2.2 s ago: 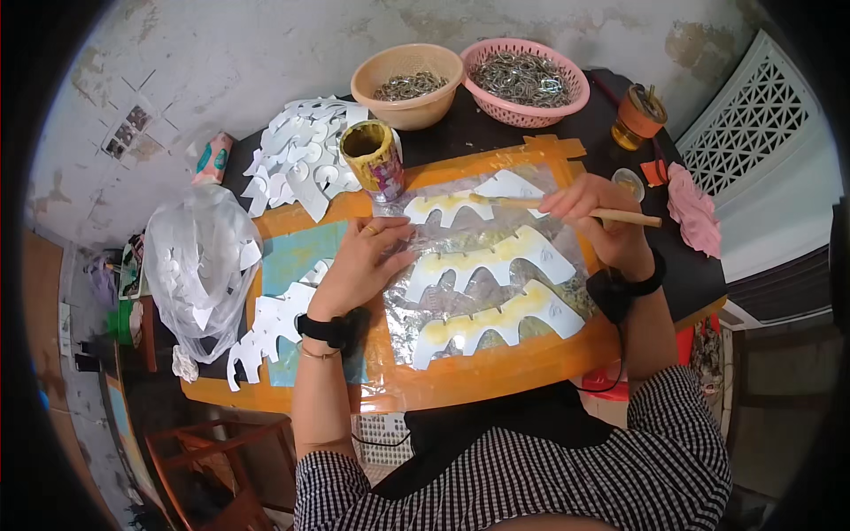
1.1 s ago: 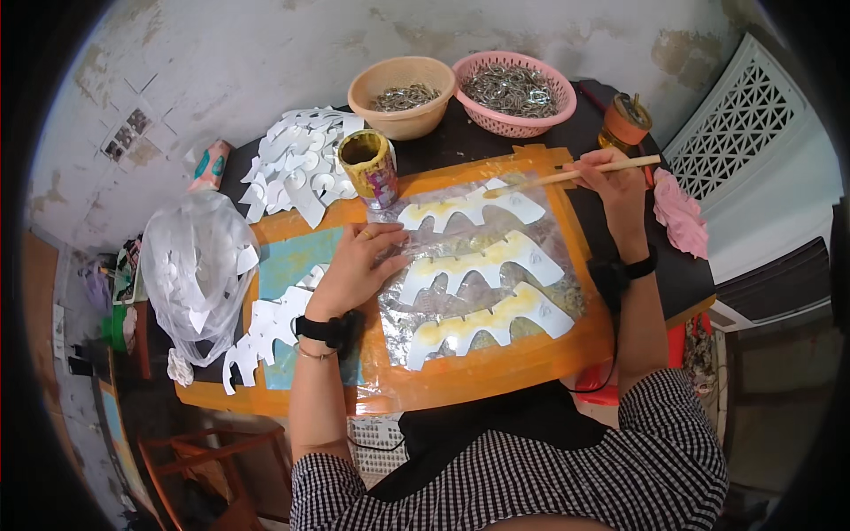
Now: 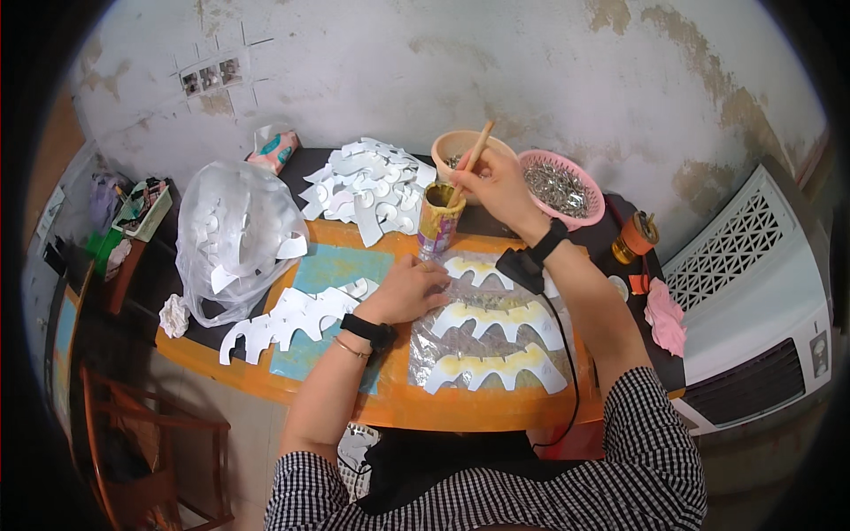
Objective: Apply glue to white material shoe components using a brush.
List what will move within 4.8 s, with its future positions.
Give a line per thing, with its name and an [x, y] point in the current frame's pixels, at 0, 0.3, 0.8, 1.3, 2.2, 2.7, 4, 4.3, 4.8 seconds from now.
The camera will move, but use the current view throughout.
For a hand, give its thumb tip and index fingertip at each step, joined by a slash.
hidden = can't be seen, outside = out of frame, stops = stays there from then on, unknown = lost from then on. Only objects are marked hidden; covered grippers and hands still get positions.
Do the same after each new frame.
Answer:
wooden glue brush: [470, 165] [498, 147] [555, 175] [597, 248] [588, 265] [593, 266] [594, 266] [591, 269] [590, 271]
right hand: [454, 173]/[459, 168] [497, 131]/[502, 129] [580, 158]/[581, 159] [620, 239]/[621, 237] [612, 260]/[613, 260] [608, 261]/[610, 262] [603, 266]/[609, 266] [599, 271]/[606, 270] [595, 274]/[602, 273]

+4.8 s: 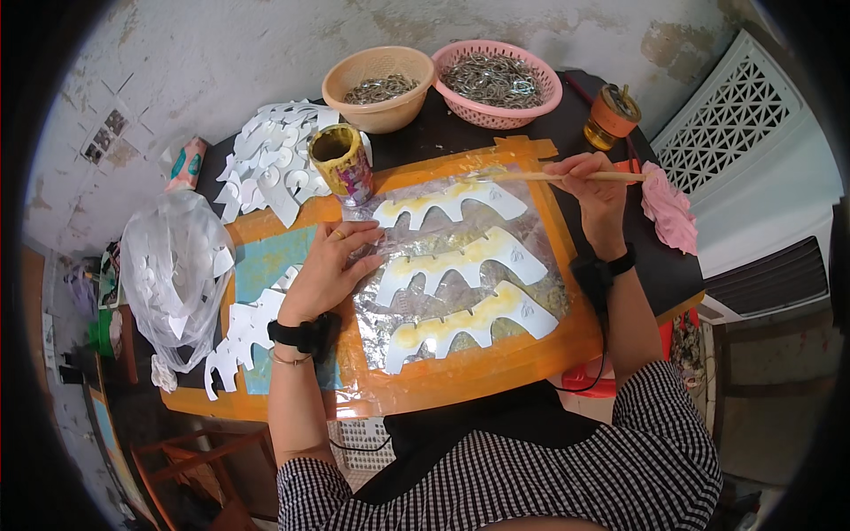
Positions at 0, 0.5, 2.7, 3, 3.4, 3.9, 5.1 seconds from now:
wooden glue brush: [558, 175] [551, 182] [537, 193] [531, 202] [521, 204] [532, 204] [530, 212]
right hand: [566, 178]/[575, 175] [559, 185]/[570, 183] [547, 201]/[557, 206] [546, 209]/[557, 219] [537, 215]/[548, 223] [540, 216]/[549, 224] [546, 229]/[563, 241]

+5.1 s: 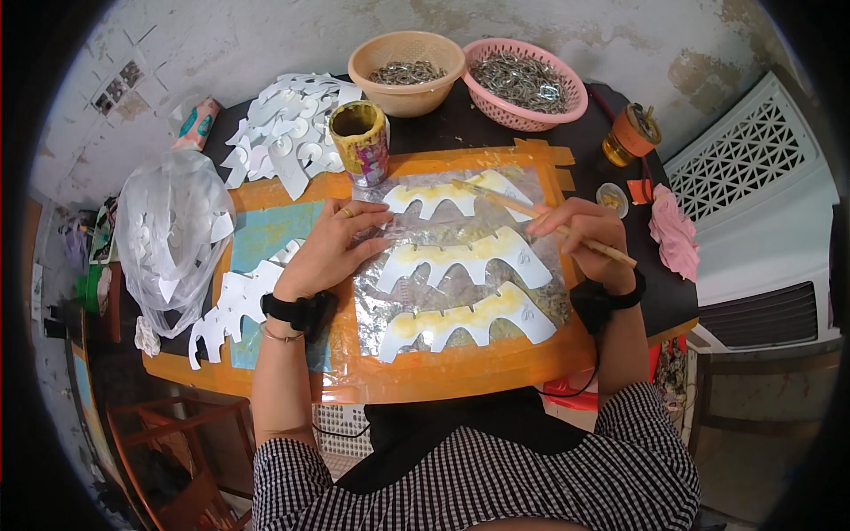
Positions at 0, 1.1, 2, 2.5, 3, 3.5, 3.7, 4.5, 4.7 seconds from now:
wooden glue brush: [545, 216] [540, 226] [557, 220] [565, 223] [596, 188] [567, 199] [553, 205] [634, 172] [646, 204]
white scalloped shoe piece with yellow glue: [461, 194] [461, 194] [461, 194] [461, 194] [461, 172] [460, 189] stops
right hand: [558, 235]/[573, 250] [546, 239]/[562, 260] [558, 236]/[572, 250] [581, 244]/[596, 258] [609, 206]/[622, 222] [583, 205]/[596, 204] [566, 213]/[582, 221] [672, 194]/[676, 200] [684, 230]/[687, 235]

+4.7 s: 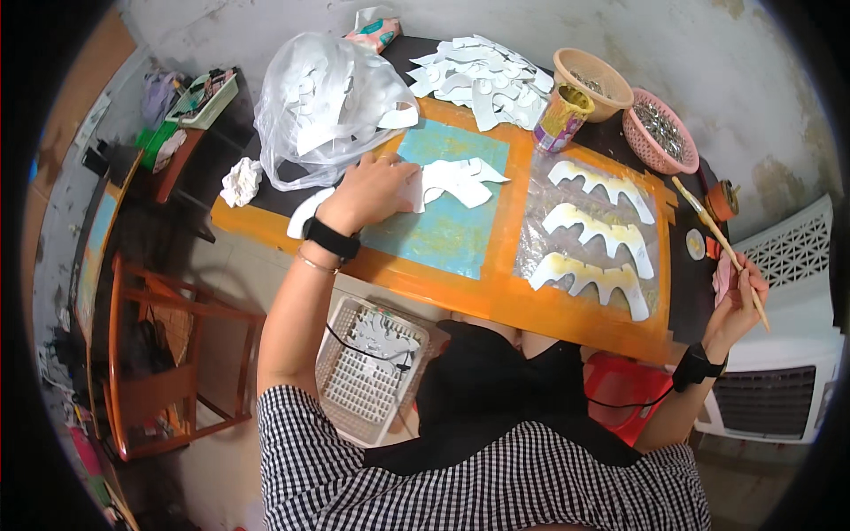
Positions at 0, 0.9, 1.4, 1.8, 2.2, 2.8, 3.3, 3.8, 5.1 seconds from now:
wooden glue brush: [726, 247] [638, 237] [562, 231] [561, 205] [585, 189] [553, 164] [551, 178] [556, 153] [558, 130]
white scalloped shoe piece: [396, 186] [415, 199] [454, 251] [444, 246] stops
white scalloped shoe piece: [319, 203] [319, 203] [319, 203] [357, 186] [379, 143] [459, 178] [462, 194] [457, 188] [457, 188]
white scalloped shoe piece: [452, 173] [452, 173] [452, 173] [452, 173] [452, 173] [452, 173] [416, 172] [363, 139] [472, 147]
left hand: [405, 206]/[416, 170] [389, 204]/[414, 185] [434, 244]/[446, 228] [373, 196]/[382, 162] [380, 169]/[385, 133] [398, 183]/[398, 171] [386, 185]/[387, 164] [369, 120]/[356, 125] [446, 165]/[438, 153]
right hand: [746, 272]/[747, 277] [743, 239]/[740, 215] [525, 275]/[508, 264] [515, 230]/[513, 226] [526, 204]/[532, 193] [516, 175]/[520, 164] [505, 196]/[499, 178] [478, 180]/[500, 157] [526, 123]/[525, 137]

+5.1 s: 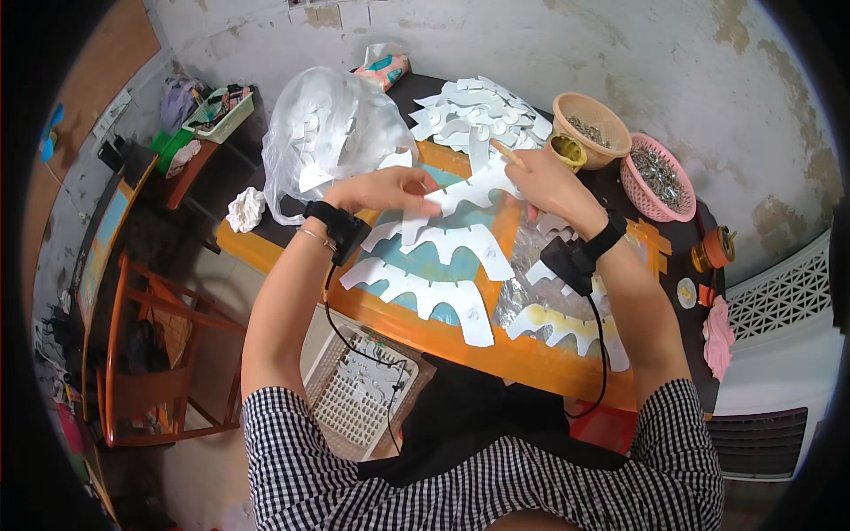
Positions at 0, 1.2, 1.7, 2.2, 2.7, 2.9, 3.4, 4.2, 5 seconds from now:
wooden glue brush: [545, 179] [549, 198] [533, 217] [520, 219] [521, 222] [522, 227] [523, 235] [520, 298] [529, 273]
white scalloped shoe piece: [428, 291] [428, 291] [428, 291] [428, 291] [428, 291] [428, 291] [428, 291] [416, 298] [415, 305]
left hand: [434, 210]/[429, 198] [421, 201]/[419, 195] [402, 189]/[407, 173] [412, 214]/[428, 200] [400, 235]/[418, 216] [398, 238]/[419, 220] [402, 261]/[418, 226] [395, 320]/[401, 278] [379, 217]/[364, 213]
right hand: [513, 173]/[512, 186] [499, 195]/[504, 186] [477, 224]/[470, 207] [487, 225]/[463, 208] [485, 233]/[462, 214] [484, 234]/[465, 221] [481, 246]/[476, 238] [474, 330]/[467, 321] [486, 289]/[476, 275]

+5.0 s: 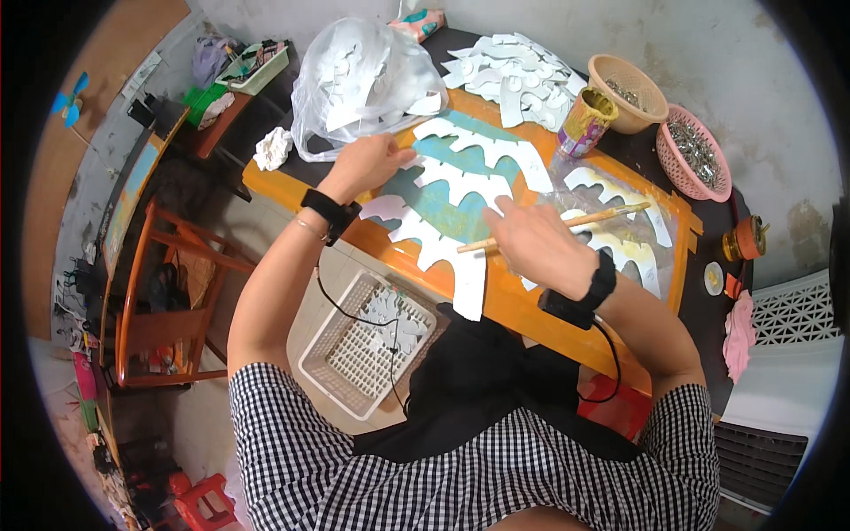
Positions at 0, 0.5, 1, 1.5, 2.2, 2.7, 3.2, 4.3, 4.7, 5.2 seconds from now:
wooden glue brush: [555, 226] [554, 227] [558, 225] [559, 224] [638, 157] [700, 98] [640, 79] [681, 125] [617, 131] [496, 189]
left hand: [408, 158]/[394, 154] [418, 158]/[402, 156] [413, 144]/[447, 110] [427, 170]/[455, 146] [467, 195]/[452, 143] [473, 208]/[487, 187] [470, 217]/[490, 190] [462, 217]/[469, 182] [398, 231]/[393, 206] [406, 237]/[399, 222]
right hand: [510, 238]/[500, 222] [514, 246]/[499, 222] [513, 254]/[494, 218] [508, 255]/[498, 224] [634, 156]/[650, 138] [696, 90]/[689, 90] [632, 68]/[629, 75] [717, 116]/[701, 119] [684, 131]/[663, 127] [526, 178]/[514, 175]

